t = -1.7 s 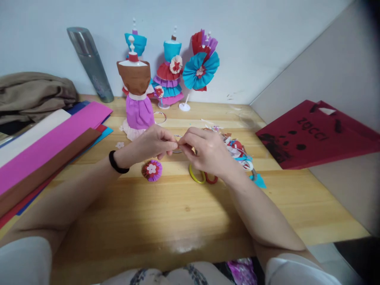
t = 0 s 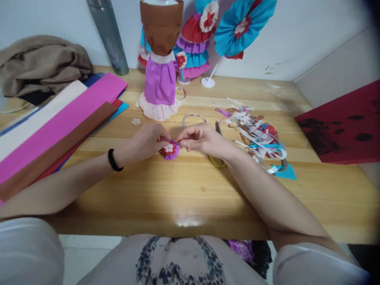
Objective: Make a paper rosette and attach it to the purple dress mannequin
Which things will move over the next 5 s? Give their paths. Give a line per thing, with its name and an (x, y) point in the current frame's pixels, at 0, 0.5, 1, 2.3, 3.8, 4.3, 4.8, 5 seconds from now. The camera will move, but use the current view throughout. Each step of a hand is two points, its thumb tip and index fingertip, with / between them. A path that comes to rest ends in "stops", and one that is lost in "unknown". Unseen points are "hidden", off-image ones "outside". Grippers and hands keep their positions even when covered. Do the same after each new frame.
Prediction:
left hand: (167, 143)/(168, 147) (168, 146)/(167, 150) (168, 149)/(166, 152) (171, 149)/(165, 147) (170, 149)/(167, 151) (169, 149)/(167, 151) (171, 150)/(167, 149) (172, 149)/(168, 147)
right hand: (177, 146)/(177, 145) (175, 148)/(173, 149) (174, 148)/(171, 151) (175, 150)/(174, 154) (177, 149)/(176, 157) (178, 148)/(178, 153) (179, 146)/(177, 154) (178, 149)/(175, 155)

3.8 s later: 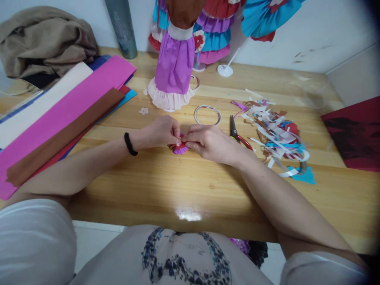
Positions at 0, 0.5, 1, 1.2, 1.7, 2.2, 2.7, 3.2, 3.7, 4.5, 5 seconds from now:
left hand: (180, 142)/(176, 144) (178, 142)/(176, 144) (180, 142)/(177, 141) (182, 142)/(177, 140) (178, 140)/(179, 140) (175, 139)/(172, 144) (177, 141)/(172, 144) (177, 141)/(172, 142) (168, 138)/(176, 146) stops
right hand: (187, 143)/(185, 150) (188, 141)/(188, 147) (190, 140)/(186, 148) (188, 142)/(184, 148) (188, 143)/(184, 147) (188, 142)/(185, 148) (188, 144)/(183, 147) (188, 144)/(182, 147) (186, 138)/(181, 142) (185, 139)/(179, 144) (184, 144)/(177, 148)

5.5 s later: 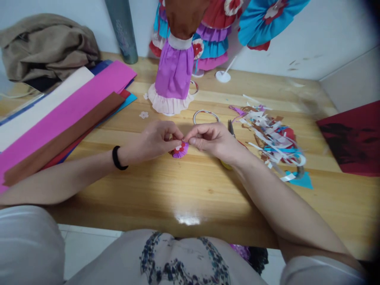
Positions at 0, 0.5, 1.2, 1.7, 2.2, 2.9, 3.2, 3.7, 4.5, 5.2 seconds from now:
right hand: (186, 141)/(185, 144) (186, 140)/(184, 144) (188, 135)/(181, 140) (187, 136)/(184, 144) (186, 134)/(188, 139) (181, 140)/(174, 137) (179, 143)/(172, 139) (185, 135)/(184, 137) (194, 137)/(193, 145) (186, 141)/(186, 145)

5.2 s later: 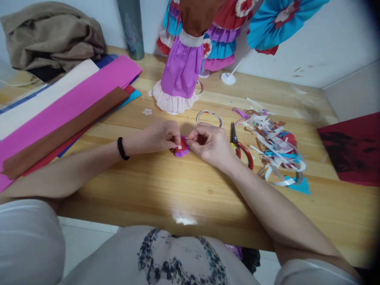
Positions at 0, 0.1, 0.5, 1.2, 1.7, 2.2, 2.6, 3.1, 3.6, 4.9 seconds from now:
left hand: (179, 147)/(176, 150) (179, 149)/(175, 150) (180, 148)/(175, 148) (176, 145)/(180, 143) (181, 146)/(175, 145) (179, 143)/(175, 144) (176, 141)/(176, 144) (169, 137)/(175, 143) unknown
right hand: (189, 140)/(189, 144) (188, 142)/(186, 146) (186, 145)/(183, 149) (184, 147)/(179, 148) (185, 147)/(183, 150) (184, 147)/(182, 151) (182, 143)/(182, 150) (184, 143)/(183, 150) (185, 143)/(189, 152) (193, 146)/(186, 150)

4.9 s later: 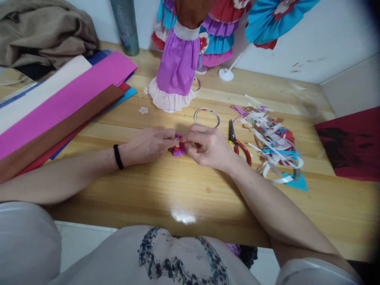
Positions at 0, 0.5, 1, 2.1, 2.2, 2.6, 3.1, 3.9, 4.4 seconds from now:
right hand: (190, 145)/(184, 149) (186, 142)/(186, 146) (179, 143)/(183, 149) (179, 142)/(181, 147) (180, 142)/(182, 147) (181, 141)/(181, 145) (184, 146)/(176, 149) (185, 140)/(177, 144) (185, 144)/(176, 148)

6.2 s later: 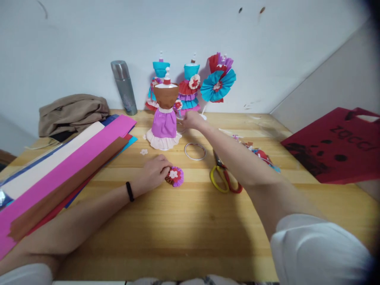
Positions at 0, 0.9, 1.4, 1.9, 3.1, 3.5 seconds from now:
purple, red and brown paper rosette with a white flower center: (175, 177) (176, 177) (177, 166) (185, 148) (198, 141) (201, 135)
left hand: (168, 166)/(172, 170) (174, 169)/(172, 170) (175, 159)/(173, 153) (180, 139)/(182, 131) (190, 135)/(191, 119) (204, 143)/(200, 129)

